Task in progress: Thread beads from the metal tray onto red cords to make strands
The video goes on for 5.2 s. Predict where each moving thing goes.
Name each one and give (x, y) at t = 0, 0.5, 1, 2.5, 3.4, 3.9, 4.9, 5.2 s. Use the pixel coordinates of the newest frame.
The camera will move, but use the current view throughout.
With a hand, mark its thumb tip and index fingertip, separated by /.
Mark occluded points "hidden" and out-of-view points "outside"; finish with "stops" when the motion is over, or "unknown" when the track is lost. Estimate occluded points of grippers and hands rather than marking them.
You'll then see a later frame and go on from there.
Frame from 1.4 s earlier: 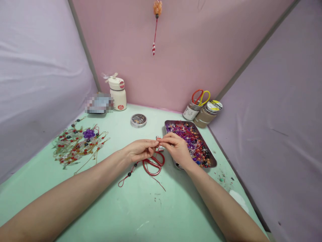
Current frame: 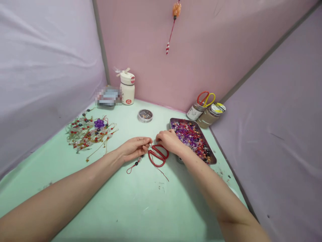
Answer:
left hand: (149, 140)/(151, 141) (150, 141)/(151, 142) (152, 142)/(152, 143) (153, 145)/(153, 146) (156, 147)/(155, 147) (154, 143)/(153, 144) stops
right hand: (160, 141)/(159, 143) (161, 141)/(157, 141) (164, 136)/(163, 137) (159, 146)/(157, 147) (159, 147)/(157, 149) (162, 147)/(160, 150) (146, 168)/(144, 169) (145, 165)/(143, 170)

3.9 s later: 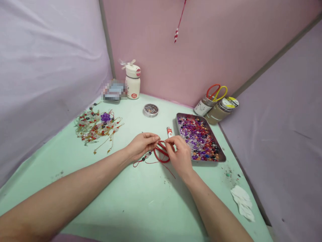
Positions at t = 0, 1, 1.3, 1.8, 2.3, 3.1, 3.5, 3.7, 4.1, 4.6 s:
left hand: (160, 138)/(159, 139) (159, 138)/(157, 138) (158, 138)/(157, 138) (160, 142)/(159, 143) (162, 145)/(161, 145) (163, 146)/(162, 147) stops
right hand: (168, 143)/(166, 145) (152, 163)/(149, 164) (151, 159)/(148, 164) (165, 146)/(164, 150) (165, 148)/(164, 152) (165, 148)/(163, 152) (165, 148)/(164, 152) stops

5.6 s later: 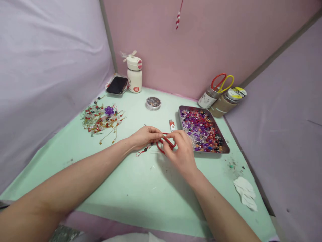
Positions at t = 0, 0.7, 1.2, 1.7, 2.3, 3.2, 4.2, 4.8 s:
right hand: (166, 141)/(166, 140) (153, 166)/(152, 169) (155, 152)/(154, 155) (167, 139)/(166, 142) (167, 139)/(166, 143) (167, 139)/(166, 143) (166, 140)/(164, 141) (165, 141)/(165, 144)

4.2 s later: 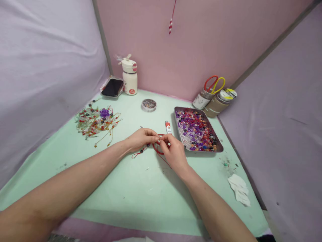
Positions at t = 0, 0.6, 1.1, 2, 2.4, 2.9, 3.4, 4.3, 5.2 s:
right hand: (162, 140)/(160, 142) (161, 141)/(161, 145) (161, 141)/(160, 140) (161, 141)/(160, 144) (161, 141)/(160, 143) (155, 156)/(152, 155) (150, 170)/(149, 173) (167, 140)/(164, 141) (165, 141)/(163, 142)

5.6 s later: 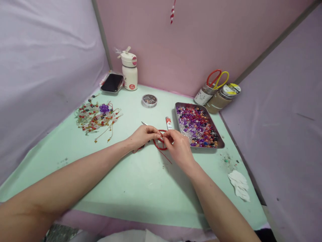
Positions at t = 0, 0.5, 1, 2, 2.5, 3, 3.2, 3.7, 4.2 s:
red cord strand with dark beads: (144, 145) (142, 150) (141, 150) (162, 138) (162, 136) (163, 136) (163, 137) (162, 135) (160, 134)
left hand: (162, 136)/(161, 137) (162, 137)/(162, 137) (162, 136)/(163, 136) (161, 138)/(163, 139) (161, 136)/(163, 136) (162, 137)/(164, 138) (160, 137)/(163, 139) (156, 130)/(157, 131) (159, 134)/(161, 135)
right hand: (166, 137)/(164, 139) (166, 136)/(163, 138) (167, 135)/(164, 137) (166, 137)/(163, 139) (168, 137)/(165, 137) (167, 137)/(165, 139) (167, 137)/(164, 138) (154, 157)/(149, 160) (166, 134)/(163, 133)

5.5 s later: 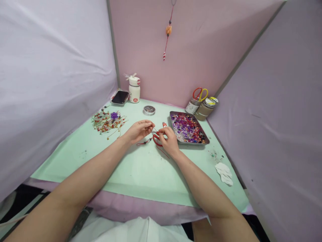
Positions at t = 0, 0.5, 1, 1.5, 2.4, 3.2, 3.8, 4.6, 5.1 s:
left hand: (152, 124)/(152, 124) (155, 128)/(155, 127) (155, 129)/(154, 122) (157, 130)/(156, 129) (156, 126)/(154, 127) (155, 127)/(154, 127) (155, 126)/(153, 127) (156, 128)/(154, 129) (157, 129)/(155, 130)
right hand: (161, 133)/(158, 133) (162, 130)/(159, 128) (155, 128)/(153, 129) (159, 127)/(157, 130) (166, 124)/(164, 126) (195, 142)/(191, 141) (202, 141)/(199, 140) (186, 128)/(182, 124) (195, 126)/(190, 123)

